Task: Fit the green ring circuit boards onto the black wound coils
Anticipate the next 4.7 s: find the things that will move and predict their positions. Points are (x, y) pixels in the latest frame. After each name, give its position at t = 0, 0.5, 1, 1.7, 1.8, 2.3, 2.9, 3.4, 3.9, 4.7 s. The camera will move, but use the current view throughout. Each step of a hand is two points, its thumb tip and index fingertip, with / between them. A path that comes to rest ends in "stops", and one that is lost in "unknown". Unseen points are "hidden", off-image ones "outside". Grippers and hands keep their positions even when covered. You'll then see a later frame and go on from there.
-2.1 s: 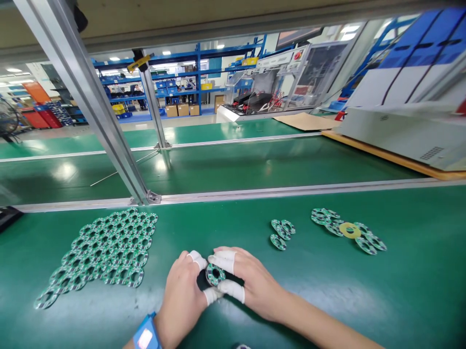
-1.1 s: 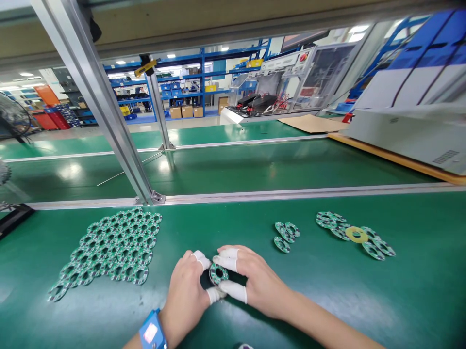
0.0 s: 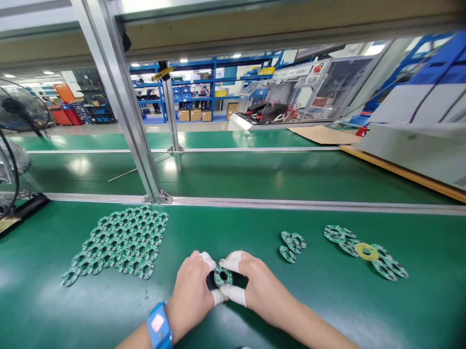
green ring circuit board: (223, 277) (224, 278) (227, 280) (228, 283) (222, 275) (209, 210) (124, 174) stops
black wound coil: (220, 281) (222, 282) (226, 284) (226, 288) (221, 282) (209, 214) (125, 178) stops
black wound coil: outside outside outside outside outside (244, 309) (226, 263) (222, 263) (225, 267) (225, 267)
green ring circuit board: (287, 238) (287, 238) (287, 238) (287, 238) (287, 238) (287, 238) (287, 238) (287, 238) (292, 241) (235, 259)
left hand: (225, 285)/(217, 281) (226, 285)/(217, 280) (216, 287)/(227, 292) (212, 281)/(224, 279) (206, 273)/(217, 259) (218, 217)/(213, 214) (221, 277)/(240, 247) (221, 271)/(230, 261) (210, 265)/(221, 240) (229, 253)/(226, 264)
right hand: (220, 288)/(221, 283) (223, 288)/(215, 275) (228, 291)/(216, 264) (260, 308)/(247, 313) (274, 344)/(248, 345) (256, 330)/(230, 300) (228, 272)/(219, 255) (230, 296)/(222, 285) (293, 238)/(284, 238) (236, 266)/(229, 246)

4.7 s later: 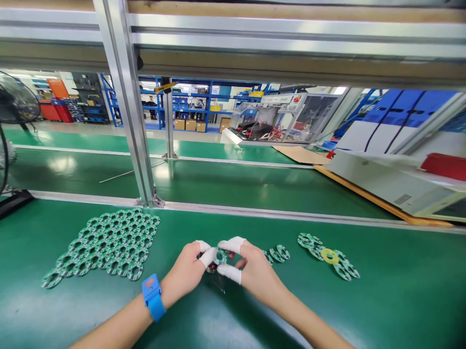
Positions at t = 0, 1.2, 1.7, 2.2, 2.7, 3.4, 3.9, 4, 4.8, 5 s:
black wound coil: (212, 267) (210, 262) (218, 257) (218, 255) (191, 191) (185, 189) stops
green ring circuit board: (221, 256) (214, 253) (221, 249) (222, 248) (192, 187) (185, 186) stops
black wound coil: hidden hidden hidden hidden (224, 296) (213, 260) (211, 259) (212, 260) (216, 260) (211, 253)
green ring circuit board: (267, 257) (267, 257) (267, 257) (267, 257) (267, 257) (267, 257) (267, 257) (267, 257) (220, 248) (224, 246)
left hand: (216, 253)/(213, 263) (216, 270)/(208, 263) (204, 268)/(213, 275) (210, 276)/(216, 257) (194, 197)/(195, 190) (213, 273)/(219, 256) (210, 268)/(217, 251) (211, 269)/(218, 252) (215, 245)/(212, 260) (221, 259)/(213, 255)
right hand: (222, 265)/(216, 247) (215, 267)/(208, 256) (216, 269)/(208, 250) (232, 312)/(226, 319) (223, 304)/(215, 296) (221, 263)/(214, 264) (217, 309)/(209, 300) (226, 294)/(215, 281) (216, 254)/(212, 244) (224, 252)/(221, 242)

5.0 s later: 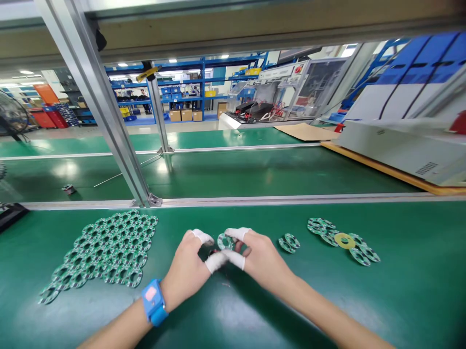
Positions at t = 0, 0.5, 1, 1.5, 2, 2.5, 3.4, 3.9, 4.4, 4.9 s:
black wound coil: (212, 252) (216, 259) (216, 258) (213, 251) (210, 251) (217, 256) (215, 261) stops
green ring circuit board: (226, 242) (233, 241) (239, 242) (239, 243) (239, 243) (239, 243) (218, 256) stops
left hand: (223, 258)/(214, 254) (224, 276)/(210, 257) (218, 276)/(217, 242) (218, 259)/(218, 250) (212, 258)/(212, 246) (222, 273)/(217, 245) (223, 265)/(211, 260) (223, 269)/(212, 260) (222, 266)/(212, 260) (221, 266)/(211, 260)
right hand: (226, 251)/(222, 239) (231, 248)/(228, 242) (239, 249)/(232, 244) (226, 260)/(224, 266) (237, 281)/(234, 289) (244, 253)/(235, 231) (222, 263)/(213, 250) (222, 263)/(214, 249) (219, 265)/(213, 249) (219, 266)/(216, 253)

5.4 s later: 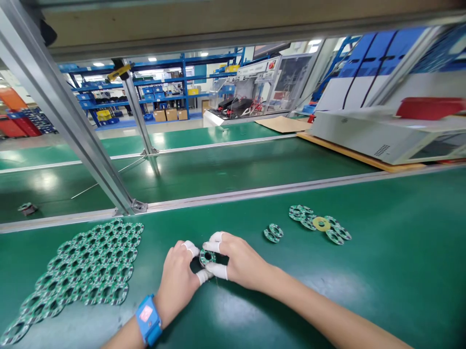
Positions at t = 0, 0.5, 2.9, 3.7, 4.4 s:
right hand: (207, 265)/(206, 259) (213, 267)/(201, 244) unknown

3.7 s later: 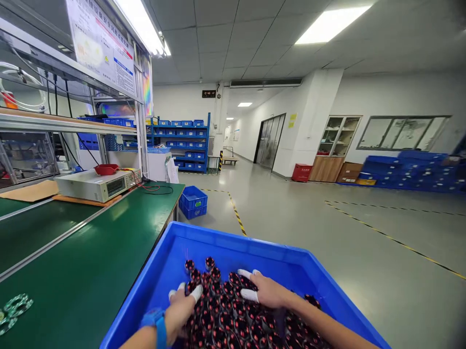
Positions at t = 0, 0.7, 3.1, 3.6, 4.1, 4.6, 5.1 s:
left hand: (196, 285)/(191, 283) (190, 279)/(187, 240) unknown
right hand: (243, 295)/(239, 271) (227, 273)/(215, 242) unknown

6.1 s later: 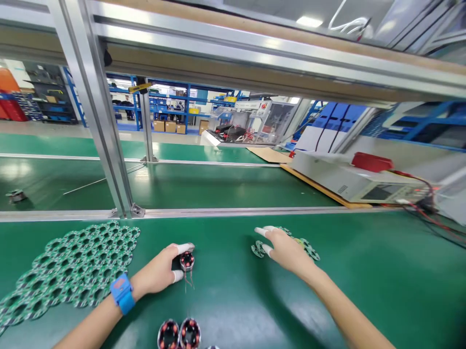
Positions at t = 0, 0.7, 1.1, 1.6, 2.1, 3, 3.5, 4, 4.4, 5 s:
green ring circuit board: (257, 250) (190, 244) (202, 243) (191, 259) (190, 259) (190, 258) (191, 258) (190, 258) (194, 256) (190, 260)
left hand: (178, 273)/(192, 247) (185, 242)/(182, 257) (193, 281)/(181, 259) (196, 266)/(182, 261) (195, 269)/(182, 262) (196, 267)/(182, 262) (194, 264)/(183, 261) (193, 264)/(184, 260) (182, 267)/(190, 272) (195, 274)/(189, 259)
right hand: (264, 244)/(252, 232) (184, 254)/(179, 237) (199, 250)/(195, 241) (191, 267)/(186, 253) (192, 265)/(186, 252) (191, 263)/(186, 252) (189, 264)/(185, 260) (190, 266)/(184, 254) (196, 264)/(186, 250) (194, 266)/(186, 248)

